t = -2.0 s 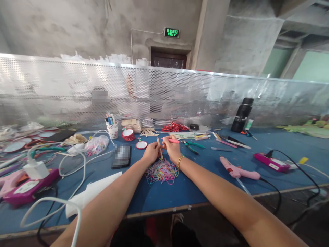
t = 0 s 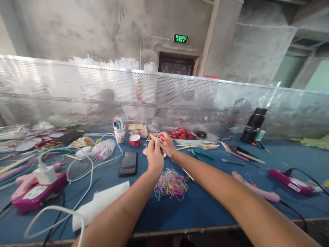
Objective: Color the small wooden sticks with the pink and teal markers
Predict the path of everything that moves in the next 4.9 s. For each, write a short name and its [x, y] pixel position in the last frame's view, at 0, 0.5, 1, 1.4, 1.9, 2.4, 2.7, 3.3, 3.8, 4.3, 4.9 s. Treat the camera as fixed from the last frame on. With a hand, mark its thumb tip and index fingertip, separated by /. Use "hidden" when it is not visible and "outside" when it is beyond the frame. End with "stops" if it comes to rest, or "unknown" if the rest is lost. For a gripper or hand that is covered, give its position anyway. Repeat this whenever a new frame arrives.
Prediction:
pink marker: [163, 138] [149, 141] [137, 144] [150, 146] [151, 156] [159, 146] [189, 140] [194, 152] [189, 161] [190, 155] [183, 157]
small wooden stick: [154, 138] [155, 141] [159, 142] [172, 150] [174, 152] [174, 151] [173, 153] [173, 161] [162, 162] [170, 157] [170, 159]
small stack of red-rimmed white discs: [135, 138] [134, 139] [134, 140] [144, 143] [148, 150] stops
left hand: [157, 139]/[161, 143] [157, 138]/[162, 143] [161, 140]/[165, 144] [173, 144]/[177, 152] [176, 145]/[178, 152] [176, 146]/[178, 153] [175, 149]/[176, 154] [180, 160]/[175, 163] [164, 157]/[165, 162] [171, 153]/[173, 157] [176, 158]/[173, 162]

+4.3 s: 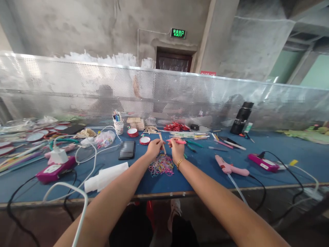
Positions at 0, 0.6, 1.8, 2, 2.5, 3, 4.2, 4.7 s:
pink marker: [179, 141] [172, 143] stops
right hand: [172, 137]/[172, 139] [166, 140]/[167, 141] stops

